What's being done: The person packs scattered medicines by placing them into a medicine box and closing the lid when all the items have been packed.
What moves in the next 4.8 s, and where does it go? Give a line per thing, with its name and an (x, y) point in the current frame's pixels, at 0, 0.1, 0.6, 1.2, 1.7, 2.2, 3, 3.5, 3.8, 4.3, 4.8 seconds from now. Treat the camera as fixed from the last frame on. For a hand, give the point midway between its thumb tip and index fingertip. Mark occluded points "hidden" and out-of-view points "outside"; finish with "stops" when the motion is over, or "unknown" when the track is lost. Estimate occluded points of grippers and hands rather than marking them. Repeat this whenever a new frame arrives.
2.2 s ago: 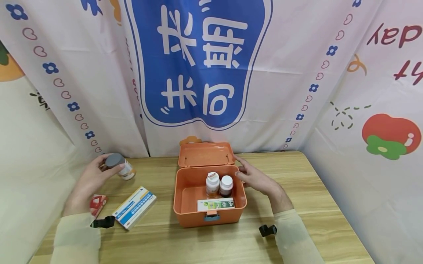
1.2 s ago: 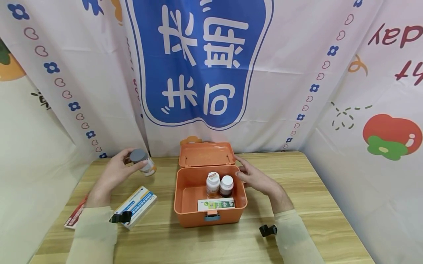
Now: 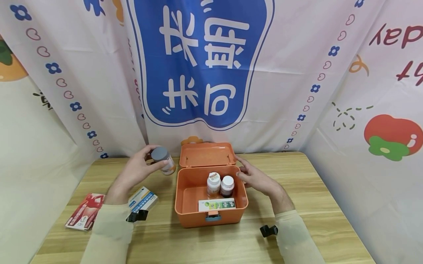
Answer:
gray-capped medicine bottle: (164, 161) (165, 161) (166, 159) (170, 157) (180, 161) (191, 168) (196, 178) (198, 181) (199, 184) (196, 187) (196, 187)
left hand: (159, 154) (160, 154) (162, 153) (166, 151) (176, 156) (188, 164) (194, 175) (197, 180) (197, 181) (193, 176) (182, 167)

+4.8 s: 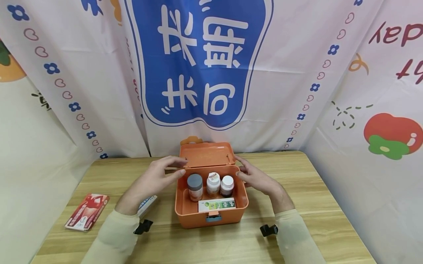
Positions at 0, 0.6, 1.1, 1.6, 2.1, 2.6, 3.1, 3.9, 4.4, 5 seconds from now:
blue and white medicine carton: (146, 205) (146, 205) (146, 205) (146, 205) (146, 205) (146, 205) (137, 206) (138, 205) (139, 200) (143, 195)
left hand: (181, 167) (166, 169) (159, 172) (152, 177) (148, 184) (143, 190) (144, 195) (142, 199) (144, 194) (148, 187)

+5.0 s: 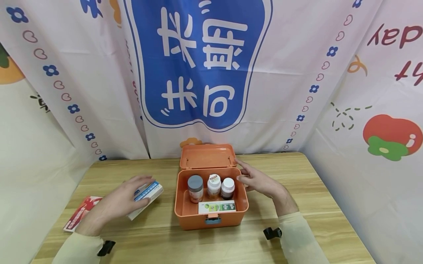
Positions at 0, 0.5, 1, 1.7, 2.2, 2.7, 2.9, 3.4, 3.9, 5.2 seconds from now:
blue and white medicine carton: (143, 198) (149, 192) (155, 188) (163, 186) (174, 185) (185, 184) (189, 184) (200, 188) (208, 194) (223, 200)
left hand: (148, 189) (154, 183) (159, 180) (167, 178) (178, 177) (190, 179) (194, 178) (204, 184) (212, 191) (228, 202)

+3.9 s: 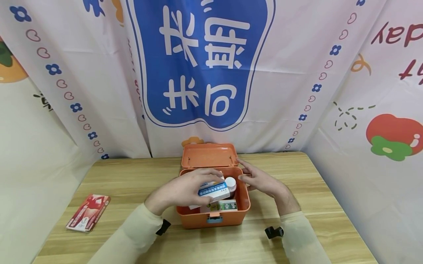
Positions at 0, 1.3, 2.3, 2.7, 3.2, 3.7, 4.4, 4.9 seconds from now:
blue and white medicine carton: (210, 194) (225, 199) (222, 204) stops
left hand: (213, 191) (229, 201) (216, 191) (204, 186) (190, 181) (178, 176) (160, 168) (144, 165)

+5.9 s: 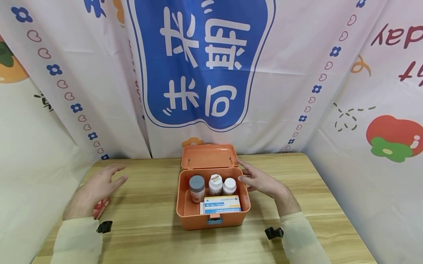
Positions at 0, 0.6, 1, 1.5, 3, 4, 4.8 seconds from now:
flat red medicine packet: (99, 209) (99, 209) (99, 209) (94, 214) (102, 209) (120, 201) (135, 199)
left hand: (122, 170) (110, 184) (106, 192) (104, 197) (112, 194) (132, 190) (147, 190)

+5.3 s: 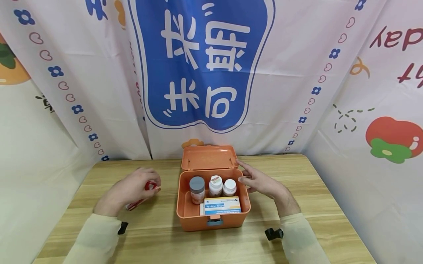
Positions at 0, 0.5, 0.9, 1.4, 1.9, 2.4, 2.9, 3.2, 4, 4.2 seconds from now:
flat red medicine packet: (141, 196) (147, 192) (153, 187) (162, 181) (173, 179) (185, 179) (198, 180) (202, 181) (206, 192) (207, 193)
left hand: (153, 189) (158, 187) (162, 184) (169, 182) (179, 181) (188, 183) (199, 184) (206, 184) (216, 192) (217, 193)

